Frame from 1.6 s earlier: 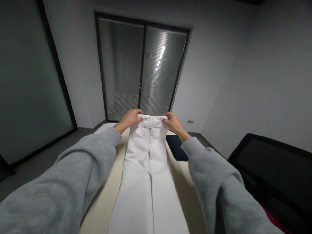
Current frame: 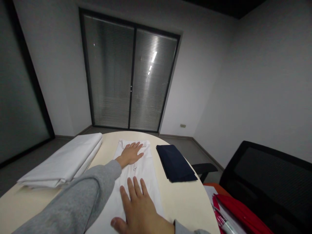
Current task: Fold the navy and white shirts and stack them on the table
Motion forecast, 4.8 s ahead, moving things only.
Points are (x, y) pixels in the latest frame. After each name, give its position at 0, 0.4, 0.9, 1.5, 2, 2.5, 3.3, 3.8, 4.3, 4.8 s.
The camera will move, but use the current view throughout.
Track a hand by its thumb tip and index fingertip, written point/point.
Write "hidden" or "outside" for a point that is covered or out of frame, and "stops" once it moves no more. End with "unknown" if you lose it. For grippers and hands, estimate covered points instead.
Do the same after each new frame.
white shirt: (134, 182) (134, 182) (131, 175) (136, 174) (136, 175) (135, 177) (134, 177) (133, 178) (136, 180) (136, 182)
left hand: (141, 153)/(142, 145) (132, 137)/(133, 138) (134, 138)/(134, 134) (139, 138)/(138, 127) (136, 140)/(139, 138) (135, 141)/(138, 139) (130, 147)/(130, 132) unknown
right hand: (107, 225)/(120, 188) (128, 178)/(128, 168) (134, 142)/(138, 142) (146, 137)/(147, 138) (150, 142)/(150, 137) (138, 140)/(141, 140) (137, 141)/(136, 139) (137, 144)/(132, 140) (137, 144)/(135, 139) (138, 144)/(136, 141)

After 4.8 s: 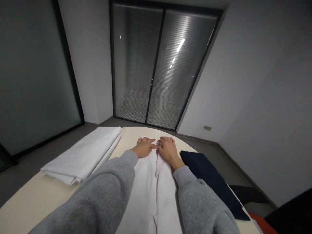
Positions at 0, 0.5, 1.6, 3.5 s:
white shirt: (152, 185) (156, 186) (149, 207) (149, 207)
left hand: (151, 149)/(159, 148) (158, 154)/(160, 155) (153, 146)/(154, 138) unknown
right hand: (160, 146)/(157, 142) (161, 142)/(161, 138) (147, 161)/(155, 149) unknown

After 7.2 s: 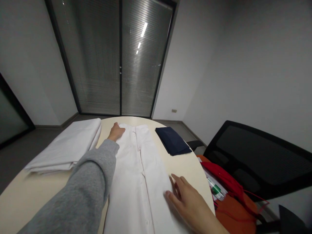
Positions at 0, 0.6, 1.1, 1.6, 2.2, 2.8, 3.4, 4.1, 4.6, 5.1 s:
white shirt: (139, 174) (139, 174) (136, 164) (135, 163) (137, 158) (138, 168) (138, 168) (139, 173) (139, 174) (140, 177)
right hand: (169, 189)/(169, 175) (143, 124)/(145, 122) (142, 127)/(144, 125) (143, 126)/(145, 123) (147, 121)/(145, 120) (147, 140)/(145, 138) (147, 146)/(141, 138) (148, 146)/(141, 138) (149, 146)/(141, 138) (150, 152)/(141, 145)

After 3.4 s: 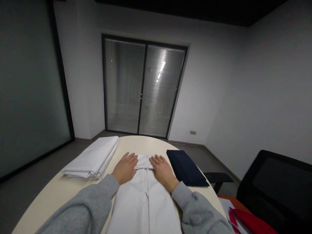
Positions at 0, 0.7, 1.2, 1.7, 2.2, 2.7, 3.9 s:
white shirt: (145, 195) (144, 200) (143, 201) (144, 204) (145, 209) stops
left hand: (135, 169)/(139, 162) (134, 167)/(137, 161) (133, 167)/(137, 161) (130, 177)/(137, 171) (130, 180)/(134, 178) (132, 183)/(139, 176) (146, 176)/(147, 164)
right hand: (154, 168)/(149, 159) (156, 169)/(150, 159) (156, 169)/(150, 159) (156, 176)/(149, 166) (158, 179)/(147, 168) (159, 181)/(148, 169) (143, 170)/(146, 161)

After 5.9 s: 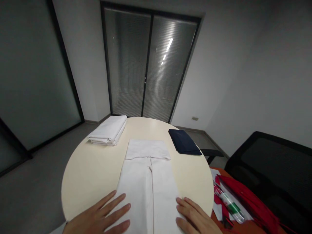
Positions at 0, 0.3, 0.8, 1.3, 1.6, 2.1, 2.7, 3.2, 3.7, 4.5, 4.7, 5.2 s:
white shirt: (148, 186) (148, 187) (147, 177) (147, 176) (147, 174) (144, 175) (145, 174) (146, 183) (148, 194) (150, 175) (148, 171) (147, 173)
left hand: outside/(134, 229) outside/(132, 228) (125, 183)/(121, 198) (126, 174)/(124, 161) (125, 173)/(129, 170) (124, 171)/(125, 163) (136, 203)/(144, 178) (115, 227)/(129, 201) (108, 220)/(127, 209) (129, 175)/(131, 182) (131, 166)/(134, 165) (128, 165)/(124, 150)
right hand: (182, 230)/(177, 224) (178, 224)/(171, 219) (175, 183)/(176, 196) (173, 176)/(173, 168) (172, 173)/(171, 166) (165, 178)/(167, 163) (149, 197)/(146, 175) (165, 218)/(157, 201) outside/(166, 219) unknown

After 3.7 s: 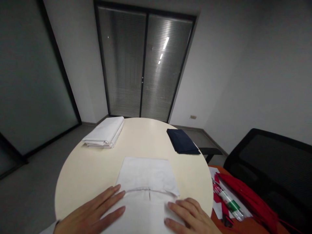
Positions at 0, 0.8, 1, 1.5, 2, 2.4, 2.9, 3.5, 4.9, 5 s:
white shirt: (146, 196) (148, 177) (146, 172) (145, 174) (143, 176) (143, 176) (143, 176) (143, 176) (159, 179) (166, 173)
left hand: (105, 225)/(124, 214) (126, 178)/(128, 185) (128, 168)/(131, 166) (125, 167)/(121, 152) (137, 165)/(140, 155) (140, 169)/(143, 157) (153, 186)/(157, 167) (115, 179)/(119, 164) (135, 149)/(137, 149) (134, 148)/(136, 148)

